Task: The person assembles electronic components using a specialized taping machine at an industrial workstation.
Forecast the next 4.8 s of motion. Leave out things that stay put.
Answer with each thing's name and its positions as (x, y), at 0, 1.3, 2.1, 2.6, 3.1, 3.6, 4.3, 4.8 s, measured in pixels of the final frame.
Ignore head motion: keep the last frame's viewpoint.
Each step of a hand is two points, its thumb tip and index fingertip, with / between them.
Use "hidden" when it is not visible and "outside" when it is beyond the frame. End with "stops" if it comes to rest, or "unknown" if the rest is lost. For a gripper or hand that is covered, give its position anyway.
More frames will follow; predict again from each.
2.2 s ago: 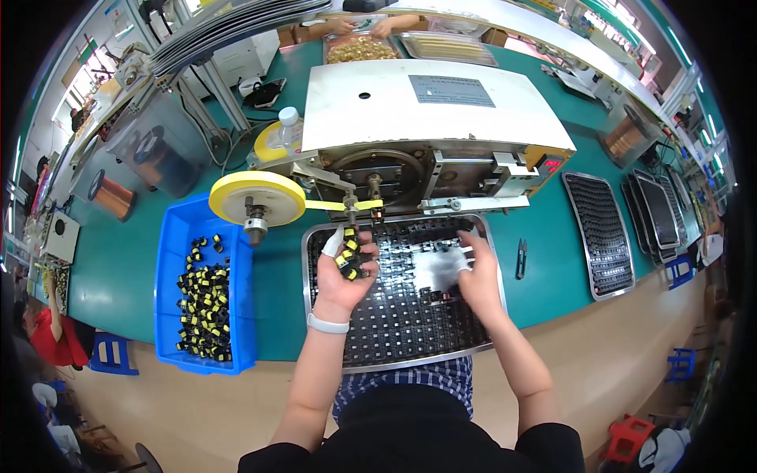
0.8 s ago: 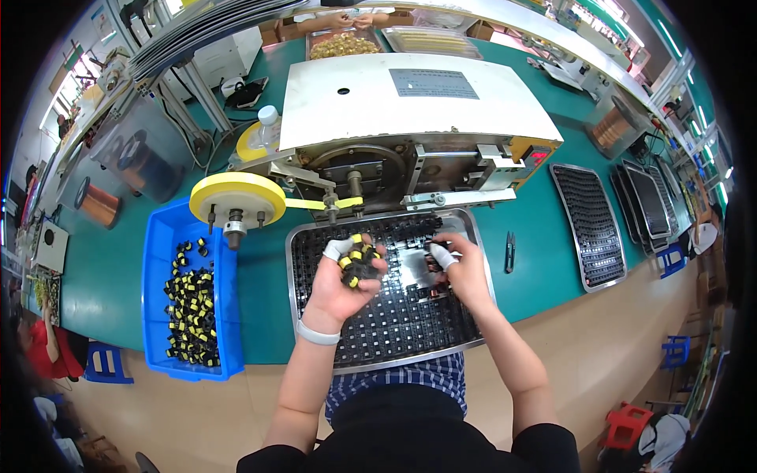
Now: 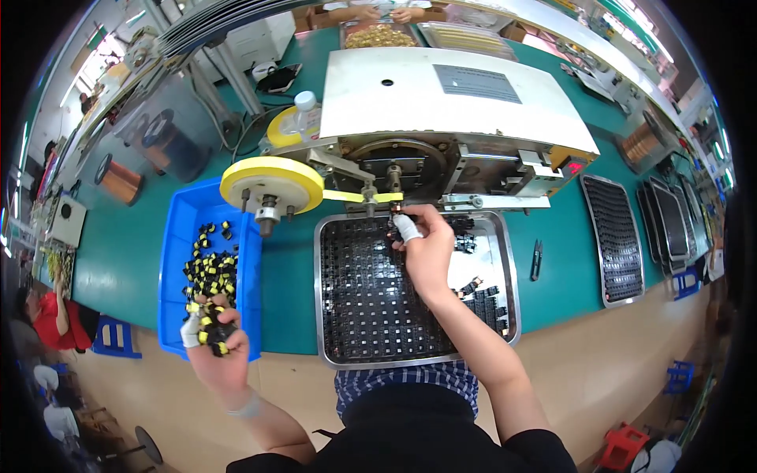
small black coil component: (395, 212) (395, 232) (208, 290) hidden hidden hidden hidden hidden
small black coil component: hidden (416, 246) (388, 230) (396, 211) (394, 204) (385, 213) (373, 225) (367, 222)
small black coil component: hidden hidden hidden hidden (385, 246) (433, 249) (403, 222) (396, 206)
left hand: (192, 315)/(196, 296) (378, 232)/(389, 224) (207, 305)/(210, 284) (242, 300)/(247, 275) (356, 301)/(363, 288) (368, 228)/(379, 222) (367, 222)/(376, 218) (359, 222)/(363, 214)
right hand: (399, 220)/(399, 212) (422, 244)/(413, 227) (398, 235)/(385, 223) (392, 225)/(402, 215) (394, 238)/(386, 234) (441, 255)/(436, 245) (412, 228)/(411, 217) (398, 220)/(401, 209)

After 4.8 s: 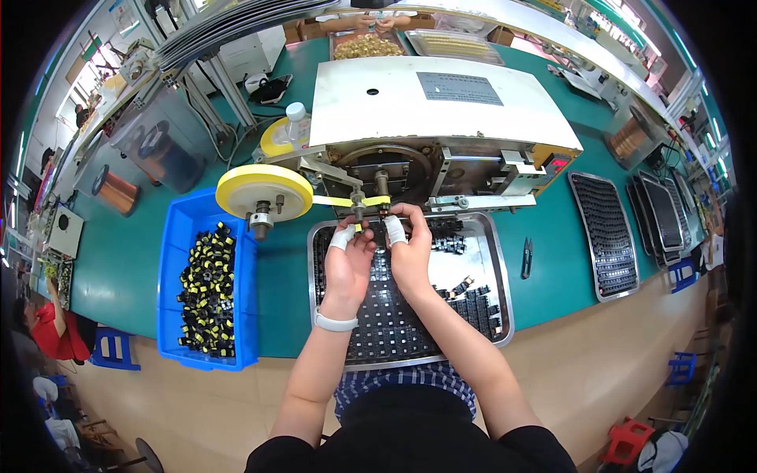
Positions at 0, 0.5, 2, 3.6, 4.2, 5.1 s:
small black coil component: hidden (393, 249) (386, 218) hidden hidden hidden
small black coil component: hidden hidden hidden (467, 252) (384, 218) (382, 214)
left hand: (350, 227)/(353, 219) (355, 229)/(363, 223) (355, 231)/(367, 229) (363, 233)/(374, 230) (343, 230)/(348, 228) (341, 224)/(357, 218)
right hand: (387, 224)/(389, 213) (407, 253)/(400, 240) (391, 230)/(393, 225) (471, 255)/(469, 238) (394, 239)/(390, 218) (403, 260)/(403, 249)

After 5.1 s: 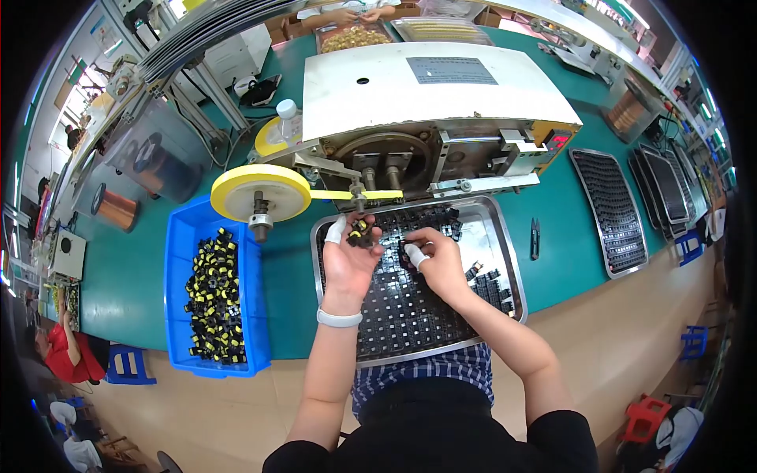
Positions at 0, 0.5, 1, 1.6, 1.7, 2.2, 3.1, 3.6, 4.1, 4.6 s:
handful of yellow-taped black components: (361, 234) (389, 225) (362, 243) (362, 243) (363, 244) (378, 237) (372, 244) (371, 245) (380, 239) (389, 236)
small black coil component: (406, 248) (429, 229) (382, 216) (385, 202) (385, 203) (385, 202) hidden hidden hidden hidden
small black coil component: hidden hidden hidden hidden hidden (424, 234) (388, 212) (385, 203) (385, 202) (386, 208)
left hand: (344, 218)/(359, 210) (375, 208)/(394, 206) (342, 221)/(357, 226) (347, 220)/(357, 229) (347, 221)/(358, 228) (362, 215)/(377, 208) (351, 220)/(367, 226) (349, 220)/(363, 228) (360, 215)/(377, 212) (376, 211)/(394, 209)
right hand: (410, 250)/(409, 238) (433, 237)/(433, 226) (392, 224)/(389, 212) (392, 215)/(393, 205) (391, 216)/(392, 206) (431, 239)/(427, 227) (395, 220)/(392, 208) (391, 222)/(392, 203) (463, 231)/(464, 210) (468, 230)/(459, 211)

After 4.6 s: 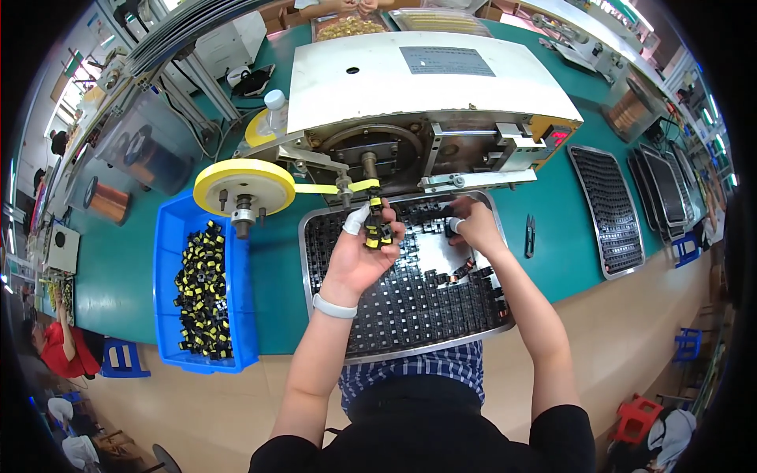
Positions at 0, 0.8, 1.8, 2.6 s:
handful of yellow-taped black components: (377, 231) (354, 234) (352, 227) (375, 249)
small black coil component: (450, 225) (379, 208) hidden hidden
small black coil component: hidden hidden (399, 230) (395, 212)
left hand: (364, 205)/(382, 203) (339, 216)/(354, 208) (335, 210)/(348, 206) (359, 228)/(377, 224)
right hand: (460, 225)/(452, 206) (397, 228)/(388, 204) (403, 239)/(403, 212) (404, 219)/(403, 207)

